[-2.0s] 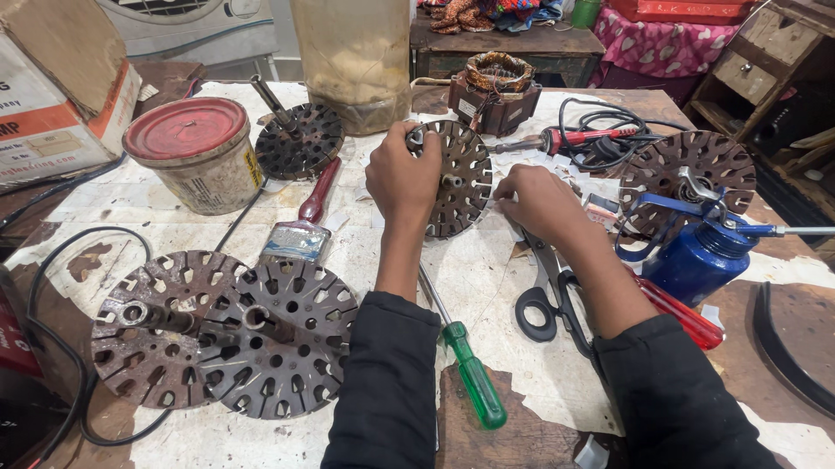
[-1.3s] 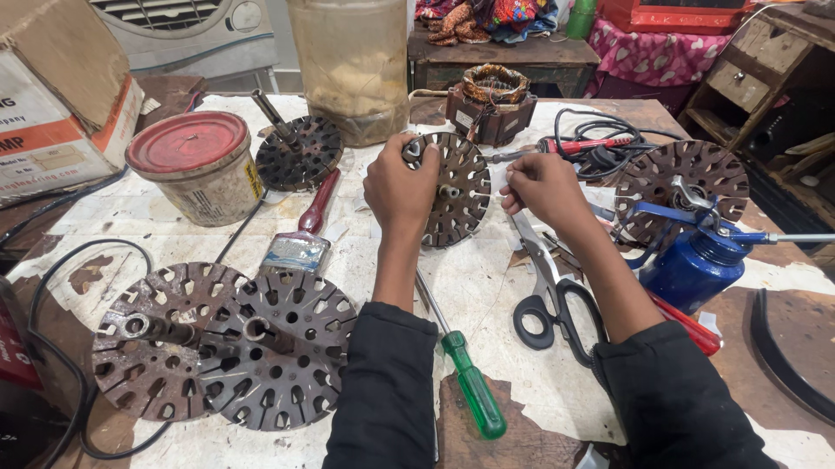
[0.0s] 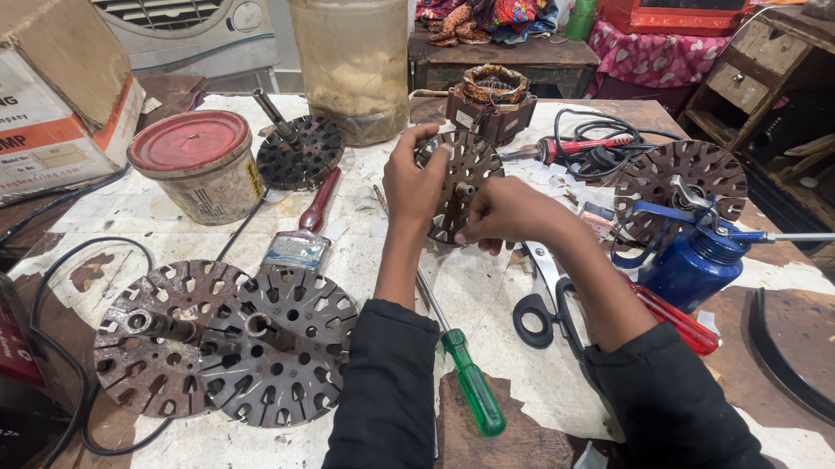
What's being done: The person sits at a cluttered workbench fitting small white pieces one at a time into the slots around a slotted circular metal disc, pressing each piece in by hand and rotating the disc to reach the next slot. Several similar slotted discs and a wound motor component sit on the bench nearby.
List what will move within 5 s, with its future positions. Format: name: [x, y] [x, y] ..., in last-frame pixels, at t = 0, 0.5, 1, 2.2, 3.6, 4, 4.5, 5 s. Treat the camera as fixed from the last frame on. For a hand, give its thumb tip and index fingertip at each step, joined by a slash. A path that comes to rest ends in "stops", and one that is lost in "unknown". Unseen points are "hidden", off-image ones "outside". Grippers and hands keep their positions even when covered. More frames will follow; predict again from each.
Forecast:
left hand: [443, 145]/[434, 128] [423, 147]/[395, 119] [435, 144]/[433, 140] [473, 160]/[468, 154] [474, 162]/[470, 153] [472, 158]/[464, 161] [474, 156]/[464, 160] [444, 125]/[419, 103]
right hand: [465, 241]/[480, 242] [460, 246]/[428, 239] [457, 247]/[429, 237] [481, 157]/[486, 154] [479, 160]/[476, 154] [481, 159]/[474, 157] [481, 164]/[472, 161] [490, 156]/[489, 152]

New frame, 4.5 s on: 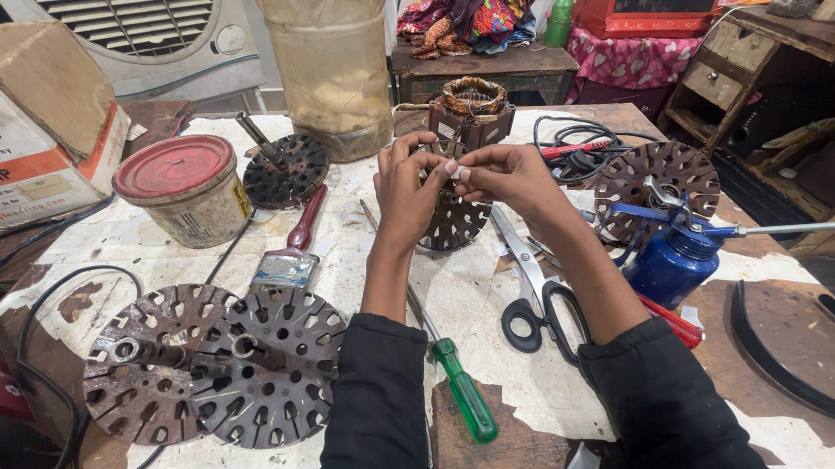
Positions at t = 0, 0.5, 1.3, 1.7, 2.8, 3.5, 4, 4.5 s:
small white insulation piece: [458, 171] [466, 167] [462, 158] [470, 151] [471, 156] stops
left hand: [457, 165]/[449, 169] [427, 137]/[401, 115] [448, 147]/[446, 142] [458, 144]/[458, 139] [445, 142]/[457, 147] [445, 141]/[457, 146] [443, 144]/[457, 146] [452, 145]/[464, 147]
right hand: [465, 172]/[457, 169] [474, 164]/[473, 160] [469, 158]/[470, 154] [475, 152]/[480, 151] [479, 160]/[480, 158] [478, 156]/[481, 156] [476, 157]/[480, 158] [483, 163]/[488, 160]

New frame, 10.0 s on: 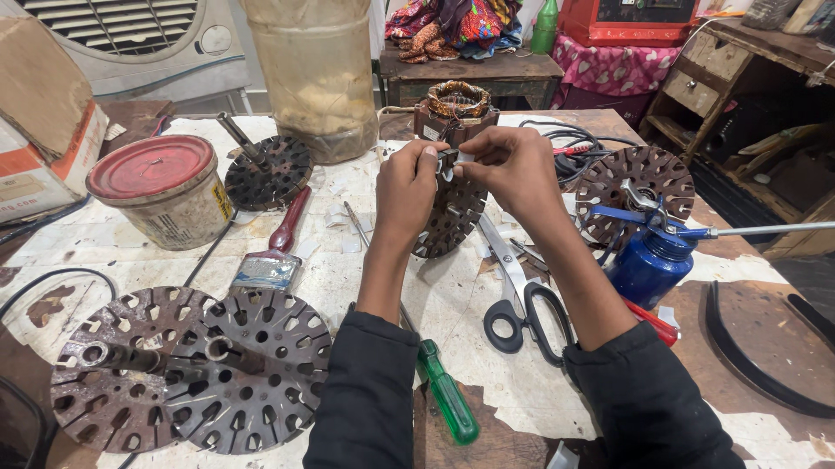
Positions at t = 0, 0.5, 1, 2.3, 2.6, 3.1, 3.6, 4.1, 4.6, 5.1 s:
right hand: [458, 172]/[465, 152] [458, 172]/[460, 150] [458, 164]/[455, 148] [469, 156]/[456, 146] [478, 152]/[469, 140] [463, 156]/[458, 141] [462, 159]/[458, 140] [472, 150]/[471, 143] stops

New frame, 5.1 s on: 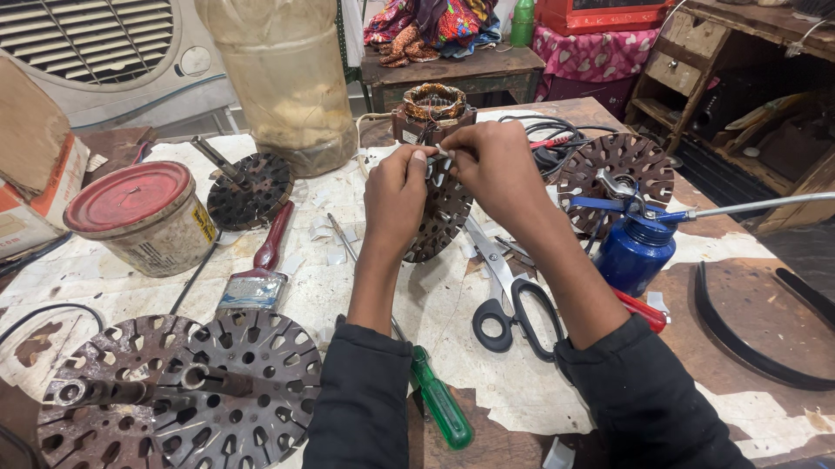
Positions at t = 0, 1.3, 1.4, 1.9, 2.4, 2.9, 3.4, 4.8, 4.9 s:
slotted metal disc with white inserts: [433, 207] [434, 204] [433, 204] [432, 206] [432, 206] [408, 208] [411, 206] stops
small white insulation piece: [442, 152] [448, 148] [446, 149] [447, 147] [448, 145] [457, 194] [455, 193] [431, 166] [432, 171]
left hand: [419, 152]/[431, 153] [427, 150]/[442, 146] [425, 151]/[438, 141] [422, 153]/[435, 145] [427, 152]/[437, 147] [369, 156]/[380, 168] [389, 155]/[387, 166] [344, 142]/[383, 165] [339, 143]/[384, 163]
right hand: [457, 153]/[443, 139] [460, 149]/[448, 141] [459, 149]/[447, 141] [454, 154]/[441, 143] [452, 152]/[455, 137] [463, 187]/[463, 192] [465, 188]/[459, 186] [444, 153]/[433, 162] [440, 160]/[434, 166]

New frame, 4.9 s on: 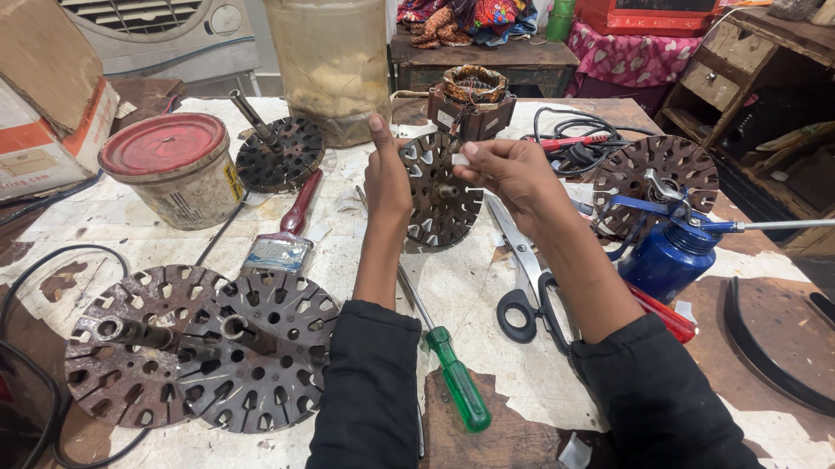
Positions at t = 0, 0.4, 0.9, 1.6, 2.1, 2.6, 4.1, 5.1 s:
slotted metal disc with white inserts: [437, 190] [440, 190] [457, 197] [468, 187] [468, 187] [467, 190] [474, 189] [474, 191]
left hand: [372, 119]/[411, 145] [378, 122]/[414, 146] [419, 121]/[450, 149] [477, 181]/[460, 144] [469, 183]/[450, 152] [461, 184]/[455, 155] [447, 140]/[466, 152] [455, 150]/[471, 156]
right hand: [471, 148]/[463, 153] [471, 165]/[472, 166] [475, 156]/[478, 158] [483, 163]/[483, 143] [468, 164]/[466, 154] [460, 169]/[453, 159] [479, 173]/[468, 149] [476, 165]/[471, 145]

